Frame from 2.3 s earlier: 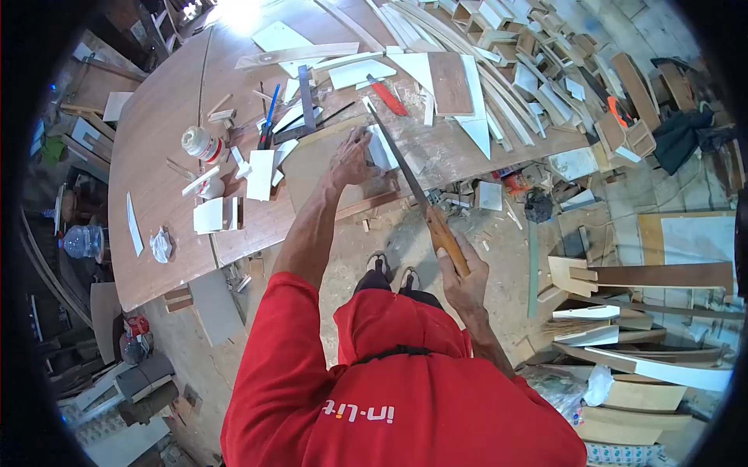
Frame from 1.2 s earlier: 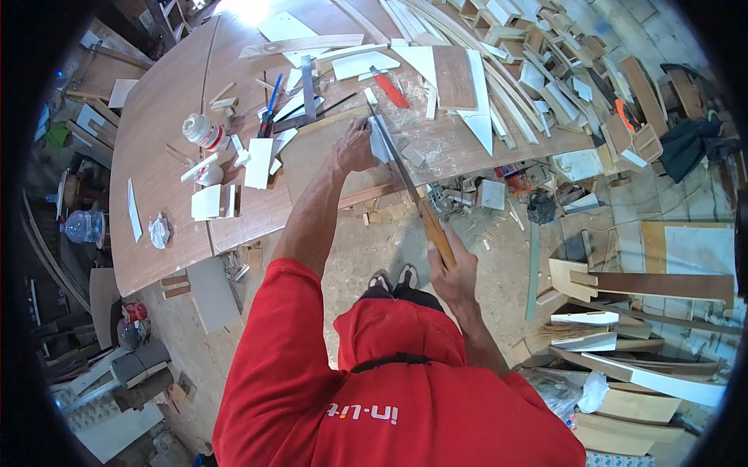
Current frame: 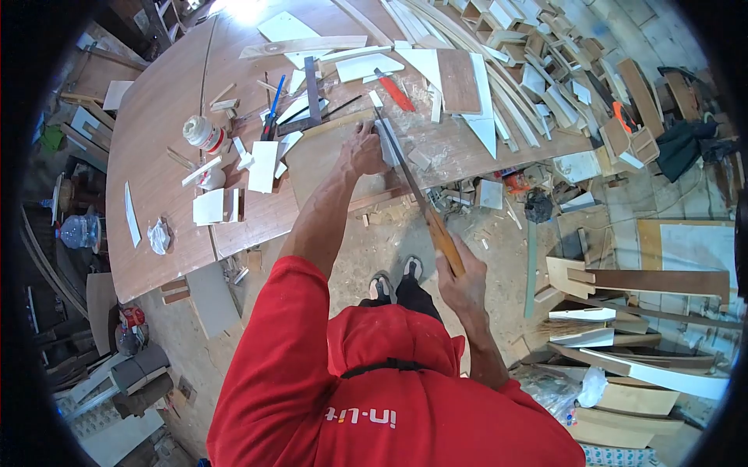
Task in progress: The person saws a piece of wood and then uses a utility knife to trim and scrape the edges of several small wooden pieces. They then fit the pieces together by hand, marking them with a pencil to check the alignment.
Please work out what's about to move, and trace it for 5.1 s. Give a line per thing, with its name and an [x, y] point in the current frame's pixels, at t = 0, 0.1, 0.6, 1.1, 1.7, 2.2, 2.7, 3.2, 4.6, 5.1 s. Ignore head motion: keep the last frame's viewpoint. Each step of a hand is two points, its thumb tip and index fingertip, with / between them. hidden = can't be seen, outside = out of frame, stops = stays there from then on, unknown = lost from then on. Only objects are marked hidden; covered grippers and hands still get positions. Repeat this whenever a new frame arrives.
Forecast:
right hand: [442, 253]/[450, 230] [447, 263]/[455, 239] [443, 247]/[447, 226] [445, 250]/[449, 227] [448, 260]/[452, 238] [446, 263]/[448, 243] [445, 270]/[450, 250] [439, 263]/[443, 243] [449, 276]/[453, 254] [446, 264]/[446, 246]

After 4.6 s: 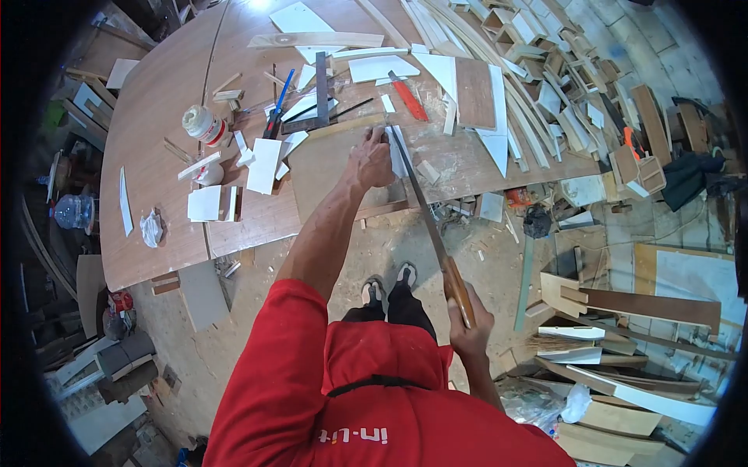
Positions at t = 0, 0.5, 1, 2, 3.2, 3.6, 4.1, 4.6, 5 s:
hand saw with wooden handle: [430, 222] [424, 212] [428, 218] [428, 216] [433, 230] [433, 225] [436, 236] [437, 232] [432, 222]
right hand: [452, 300]/[458, 278] [449, 286]/[451, 268] [455, 296]/[460, 275] [454, 292]/[456, 272] [461, 305]/[467, 285] [463, 303]/[465, 283] [460, 314]/[466, 293] [468, 307]/[471, 289] [461, 297]/[463, 278]

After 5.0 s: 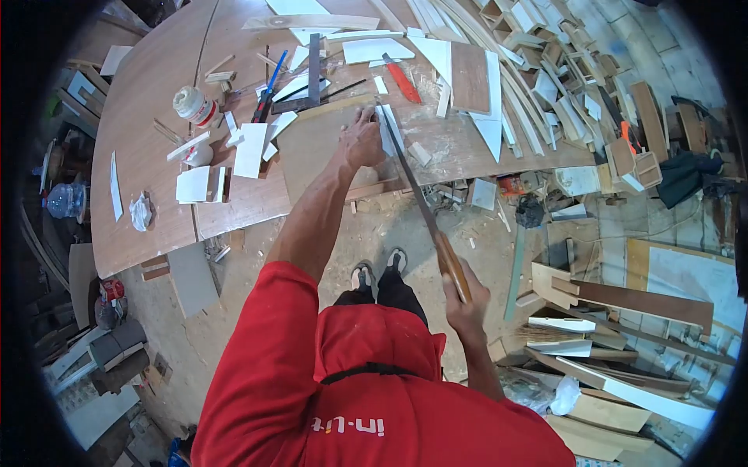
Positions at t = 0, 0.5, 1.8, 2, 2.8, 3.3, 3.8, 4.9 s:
hand saw with wooden handle: [422, 203] [425, 210] [426, 212] [431, 222] [439, 233] [435, 232] [424, 217] [427, 215]
right hand: [451, 281]/[452, 262] [451, 291]/[455, 265] [442, 287]/[450, 257] [446, 300]/[458, 272] [456, 305]/[466, 278] [456, 307]/[462, 282] [446, 293]/[449, 267] [452, 291]/[458, 266]

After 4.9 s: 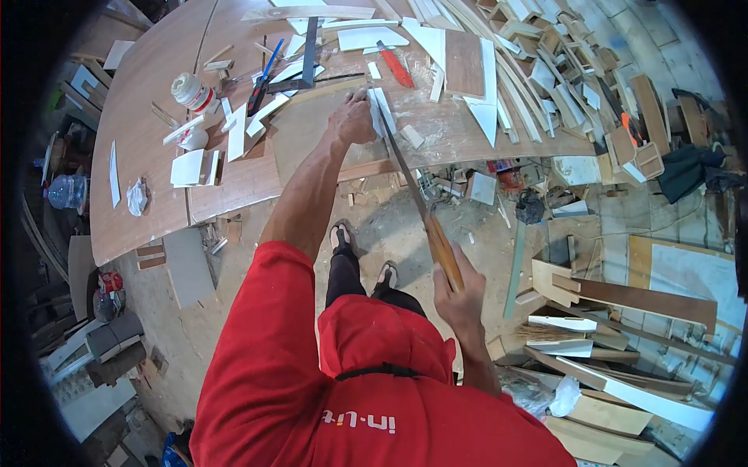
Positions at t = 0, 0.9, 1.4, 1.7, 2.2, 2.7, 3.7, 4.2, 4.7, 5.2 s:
hand saw with wooden handle: [415, 193] [420, 209] [422, 212] [425, 219] [424, 223] [425, 223] [425, 225] [453, 203] [445, 158] [413, 78]
small white wooden piece: [379, 113] [379, 113] [379, 113] [379, 113] [377, 114] [377, 114] [375, 113] [372, 112] [347, 94] [308, 90]
left hand: [372, 137]/[366, 99] [374, 136]/[371, 100] [372, 135]/[367, 100] [370, 135]/[366, 99] [372, 135]/[364, 100] [373, 134]/[365, 97] [372, 138]/[363, 100] [366, 126]/[362, 81] [342, 87]/[350, 76] [288, 91]/[284, 86]
right hand: [442, 273]/[448, 246] [446, 292]/[452, 265] [448, 296]/[453, 271] [447, 296]/[454, 270] [448, 303]/[452, 276] [449, 306]/[453, 278] [445, 304]/[453, 279] [458, 283]/[474, 258] [441, 232]/[460, 208] [408, 137]/[420, 111]

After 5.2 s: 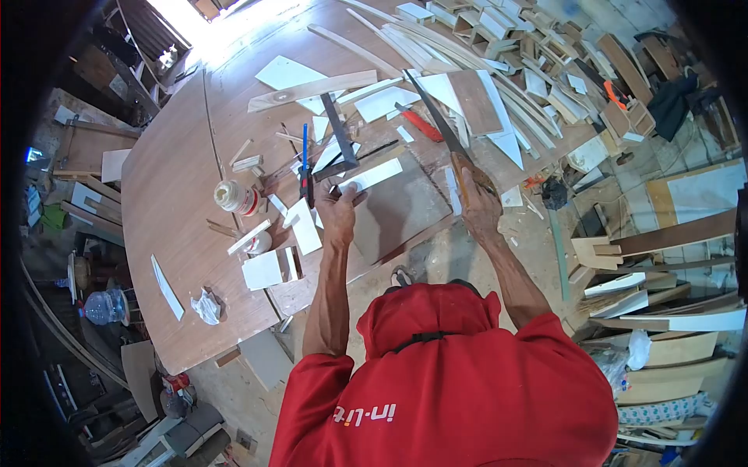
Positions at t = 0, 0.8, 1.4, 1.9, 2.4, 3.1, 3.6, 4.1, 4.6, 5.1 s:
small white wooden piece: [370, 177] [412, 157] [423, 148] [423, 143] [415, 150] [402, 161] [380, 177] [361, 175] [377, 182] [389, 200]
brown rectangular sanding block: [475, 102] [475, 102] [475, 102] [472, 94] [430, 131] [419, 153] [400, 183] [399, 167] [408, 187] [416, 161]
left hand: [353, 182]/[346, 178] [399, 176]/[396, 171] [425, 154]/[423, 154] [422, 143]/[418, 132] [417, 126]/[421, 117] [400, 164]/[399, 151] [375, 166]/[381, 154] [357, 172]/[356, 155] [369, 179]/[372, 169] [384, 190]/[398, 182]
right hand: [463, 192]/[468, 168] [433, 142]/[419, 148] [455, 122]/[459, 117] [465, 114]/[477, 92] [442, 152]/[441, 124] [441, 160]/[423, 146] [410, 198]/[409, 168] [402, 186]/[407, 158] [413, 194]/[404, 184] [415, 186]/[428, 154]

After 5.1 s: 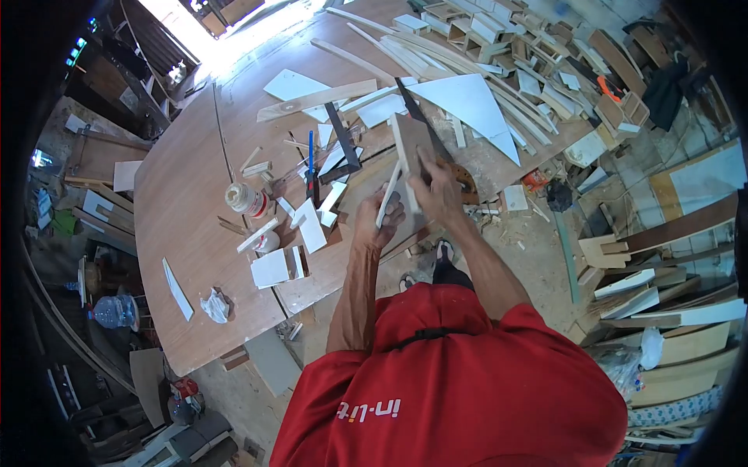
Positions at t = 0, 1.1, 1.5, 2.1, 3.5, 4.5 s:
small white wooden piece: [388, 194] [384, 177] [400, 186] [397, 178] [362, 172] [395, 182]
brown rectangular sanding block: [413, 158] [406, 191] [421, 162] [435, 176] [408, 190] [411, 181]
left hand: [383, 185]/[396, 177] [379, 172]/[384, 168] [388, 178]/[400, 178] [399, 172]/[396, 173] [361, 167]/[359, 166] [390, 179]/[392, 174]
right hand: [412, 180]/[423, 150] [413, 197]/[410, 182] [421, 170]/[417, 169] [451, 178]/[427, 184] [415, 214]/[419, 179] [420, 191]/[409, 189]

